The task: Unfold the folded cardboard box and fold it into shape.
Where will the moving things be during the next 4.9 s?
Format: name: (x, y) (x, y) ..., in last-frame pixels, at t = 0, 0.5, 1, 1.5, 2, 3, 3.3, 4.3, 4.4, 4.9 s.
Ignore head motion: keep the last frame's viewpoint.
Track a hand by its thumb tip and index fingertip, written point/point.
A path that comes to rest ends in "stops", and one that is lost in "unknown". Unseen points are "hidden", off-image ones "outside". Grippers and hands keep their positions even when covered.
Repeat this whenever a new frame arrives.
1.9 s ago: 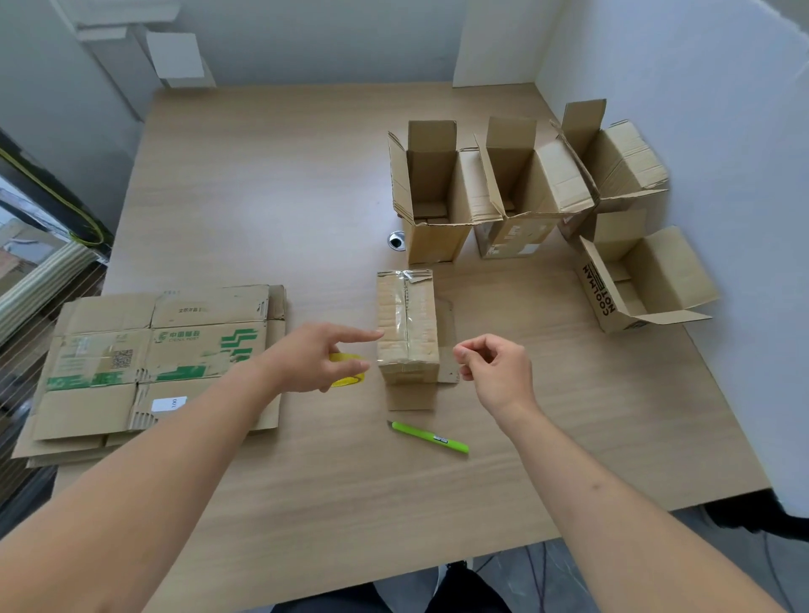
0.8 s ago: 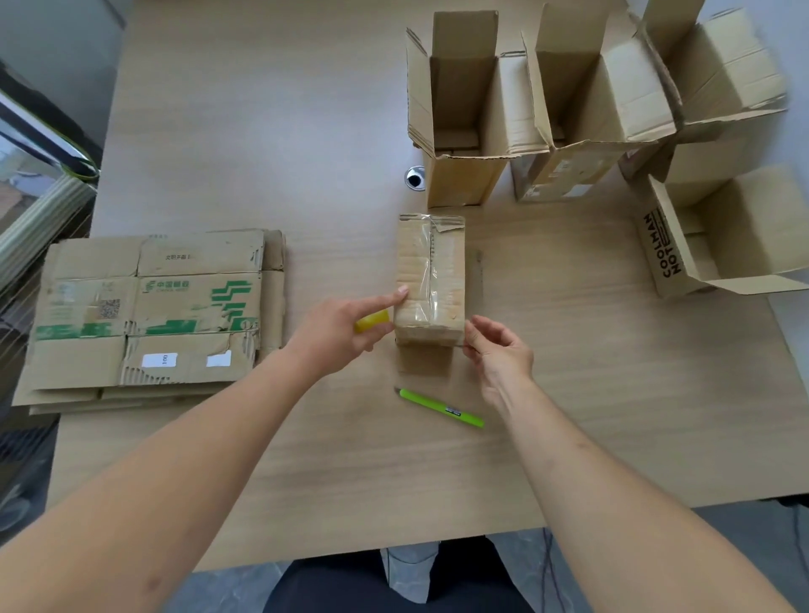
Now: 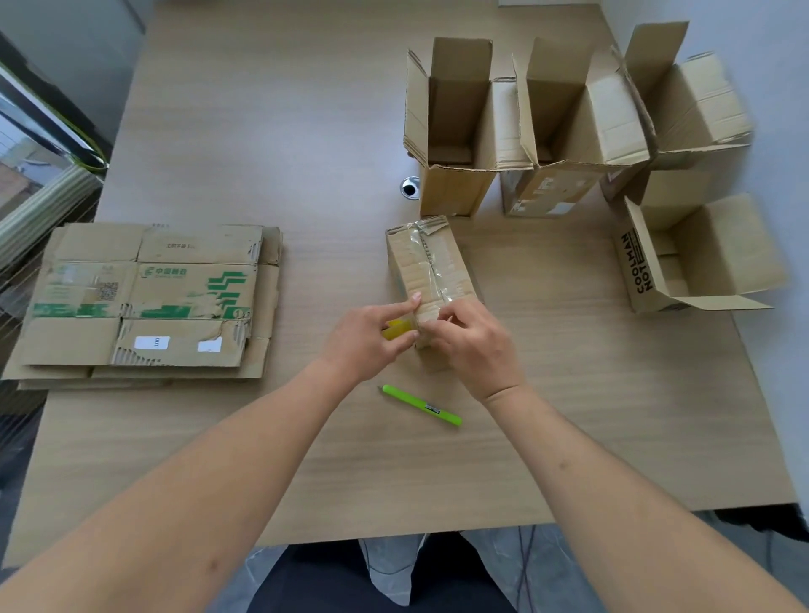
small taped cardboard box: (432, 278) (427, 275) (428, 285) (428, 285) (428, 285) (428, 285) (424, 277) (440, 287) (452, 298) (441, 283)
yellow tape roll: (394, 330) (357, 339) (358, 338) (362, 340) (361, 335) (362, 332) (360, 330) (354, 317) (349, 316) (337, 316)
green utility knife: (421, 404) (421, 404) (421, 404) (422, 396) (421, 365) (420, 384) (424, 389) stops
left hand: (421, 335)/(423, 294) (387, 338)/(377, 296) (372, 327)/(370, 331) (380, 329)/(376, 334) (382, 329)/(377, 335) (381, 326)/(380, 329) (381, 324)/(379, 327) (373, 289)/(366, 293) (369, 289)/(364, 293) (357, 287)/(351, 291)
right hand: (441, 329)/(434, 328) (429, 323)/(434, 333) (413, 366)/(418, 360) (418, 402)/(432, 402) (424, 372)/(425, 374) (419, 386)/(425, 376) (415, 343)/(423, 333) (461, 336)/(445, 298) (455, 343)/(455, 305) (413, 326)/(421, 278)

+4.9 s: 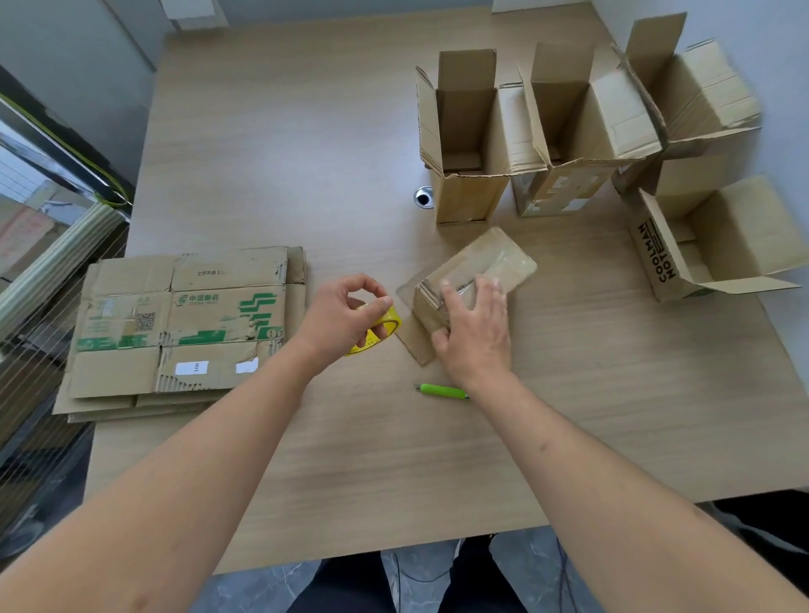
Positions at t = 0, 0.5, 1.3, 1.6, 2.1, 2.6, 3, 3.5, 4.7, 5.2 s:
small taped cardboard box: (468, 288) (431, 277) (439, 280) (439, 280) (440, 277) (435, 272) (439, 274) (435, 283) stops
yellow tape roll: (372, 329) (379, 328) (385, 330) (379, 319) (383, 310) (380, 306) (388, 310) (403, 328) (377, 340) (380, 340)
left hand: (389, 300)/(383, 304) (399, 307)/(392, 311) (414, 328)/(422, 284) (412, 314)/(419, 275) (415, 310)/(424, 278) (406, 309)/(410, 280) (413, 313)/(415, 283) (434, 329)/(428, 298) (403, 337)/(400, 288) (401, 329)/(395, 334)
right hand: (443, 333)/(447, 286) (447, 324)/(422, 284) (472, 315)/(472, 318) (493, 314)/(491, 319) (492, 316)/(486, 319) (472, 310)/(482, 300) (490, 303)/(487, 293) (462, 338)/(461, 323) (443, 324)/(449, 331) (449, 342)/(455, 340)

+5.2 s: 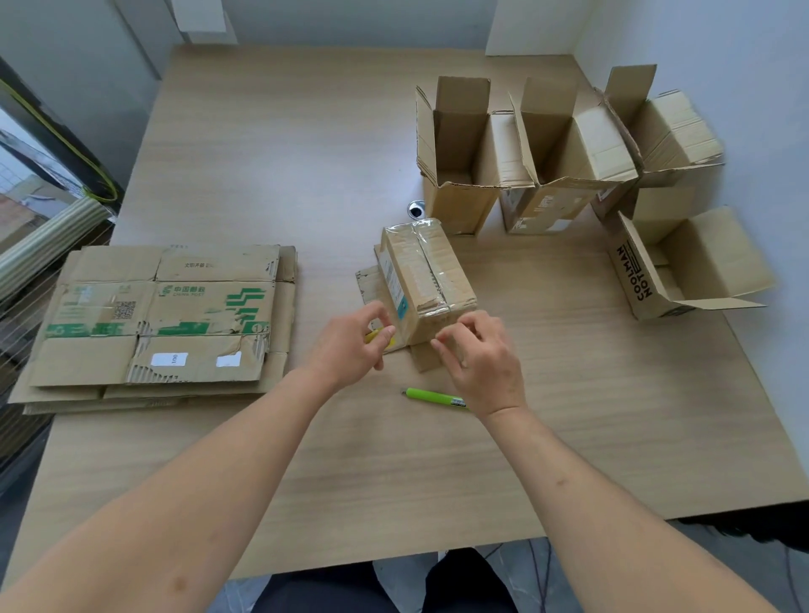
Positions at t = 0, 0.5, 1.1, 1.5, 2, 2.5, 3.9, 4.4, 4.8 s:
yellow tape roll: (369, 337) (377, 347) (372, 343) (377, 335) (366, 336) (363, 328) (363, 326) (328, 368) (345, 372)
green utility knife: (442, 398) (444, 395) (424, 362) (426, 382) (433, 388) (444, 386) stops
left hand: (391, 328)/(385, 332) (396, 333)/(389, 338) (392, 330)/(389, 335) (397, 327)/(395, 332) (386, 330)/(383, 336) (385, 327)/(382, 331) (380, 320)/(375, 282) (340, 394)/(359, 364) (399, 331)/(400, 301)
right hand: (438, 341)/(444, 340) (448, 402)/(454, 401) (421, 371)/(432, 375) (423, 386)/(434, 384) (429, 392)/(440, 378) (403, 325)/(416, 312) (387, 318)/(395, 328) (438, 331)/(415, 300) (436, 337)/(423, 304)

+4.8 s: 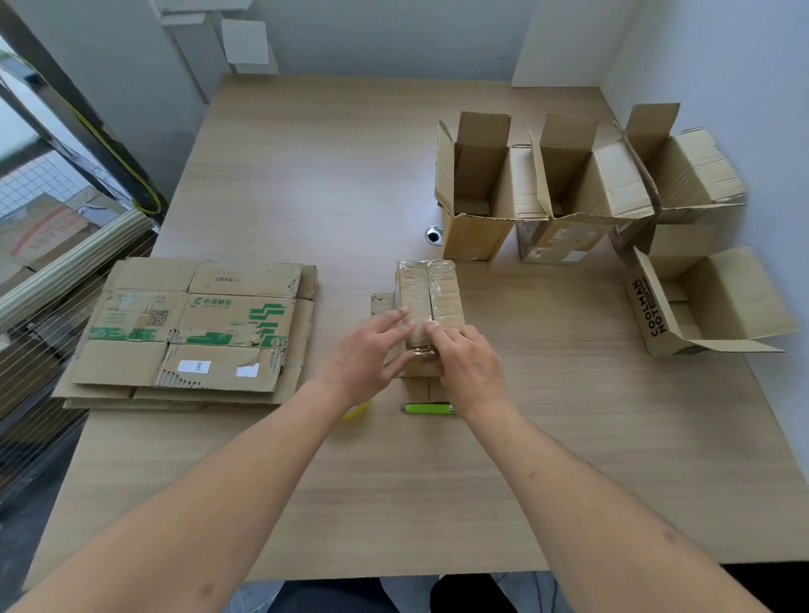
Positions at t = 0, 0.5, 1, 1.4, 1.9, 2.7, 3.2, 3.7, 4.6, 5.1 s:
small taped cardboard box: (427, 319) (433, 317) (436, 317) (456, 311) (454, 332) (449, 333) (451, 331) (454, 323) (433, 325) (447, 326)
left hand: (408, 354)/(410, 325) (420, 364)/(425, 356) (408, 363)/(425, 350) (419, 353)/(461, 326) (429, 333)/(441, 305) (426, 382)/(429, 360) (428, 386)/(434, 359) (394, 362)/(397, 321) (425, 365)/(408, 321) (435, 366)/(416, 322)
right hand: (443, 362)/(432, 329) (456, 351)/(459, 354) (469, 361)/(457, 349) (443, 372)/(482, 331) (511, 356)/(503, 316) (470, 382)/(466, 362) (451, 363)/(475, 367) (423, 354)/(467, 331) (465, 365)/(464, 350) (497, 358)/(497, 332)

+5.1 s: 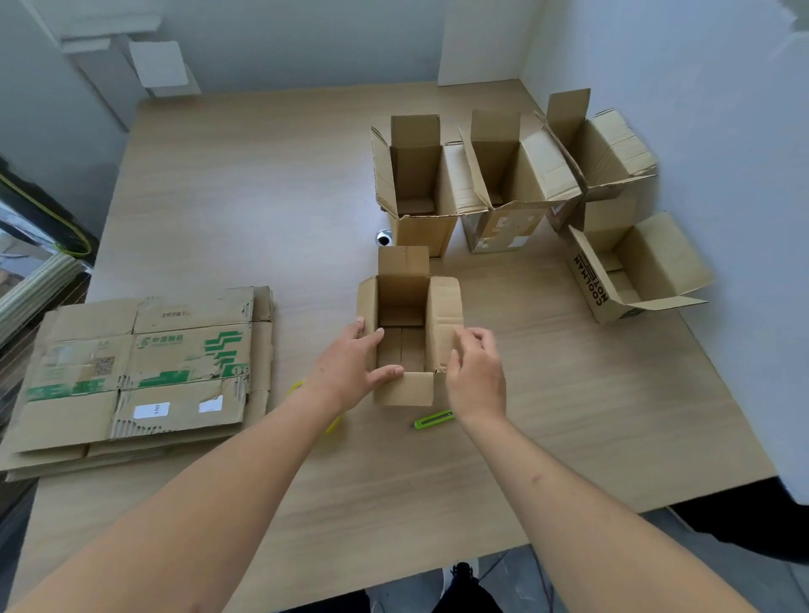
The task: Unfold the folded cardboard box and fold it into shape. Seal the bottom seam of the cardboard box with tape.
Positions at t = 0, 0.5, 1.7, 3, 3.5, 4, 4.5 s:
small taped cardboard box: (407, 326) (421, 320) (532, 286) (547, 277) stops
left hand: (401, 368)/(377, 327) (409, 357)/(397, 318) (559, 312)/(526, 274) (556, 317)/(520, 275) (249, 387)/(220, 338) (46, 404)/(35, 365) (90, 375)/(87, 349)
right hand: (458, 349)/(456, 325) (451, 351)/(449, 353) (587, 316)/(576, 289) (605, 308)/(580, 278) (291, 386)/(293, 350) (143, 380)/(163, 370) (205, 356)/(221, 340)

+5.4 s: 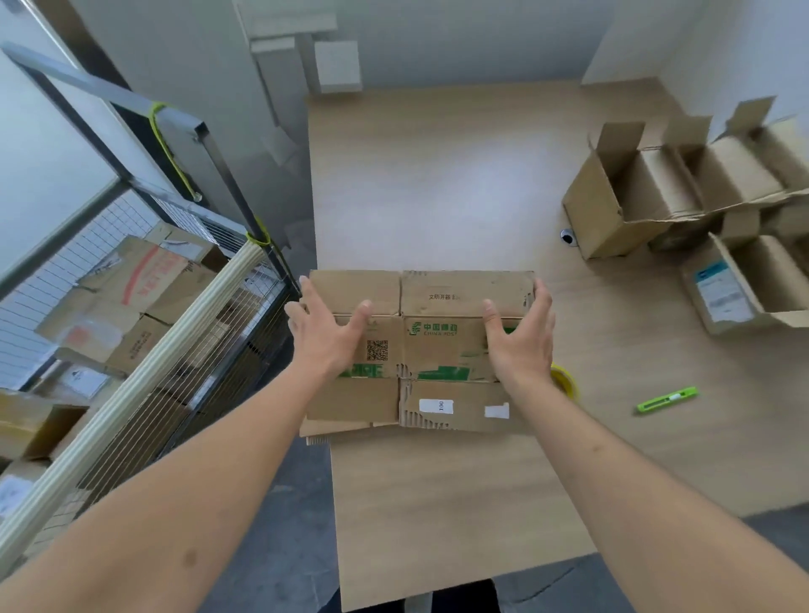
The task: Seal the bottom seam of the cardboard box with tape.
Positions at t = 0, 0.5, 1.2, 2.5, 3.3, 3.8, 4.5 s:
cardboard box with green print: (415, 348) (474, 301) (627, 332) (640, 289) (640, 316) (632, 316) (622, 328)
left hand: (370, 300)/(303, 276) (385, 237)/(327, 211) (622, 261)/(556, 237) (661, 251)/(590, 241) (613, 297)/(621, 272) (679, 346)/(678, 274) (682, 354)/(670, 292)
right hand: (490, 301)/(538, 280) (632, 257)/(614, 249) (778, 296)/(750, 272) (752, 309)/(744, 311) (723, 331)/(723, 308) (727, 295)/(687, 320) (704, 329)/(670, 348)

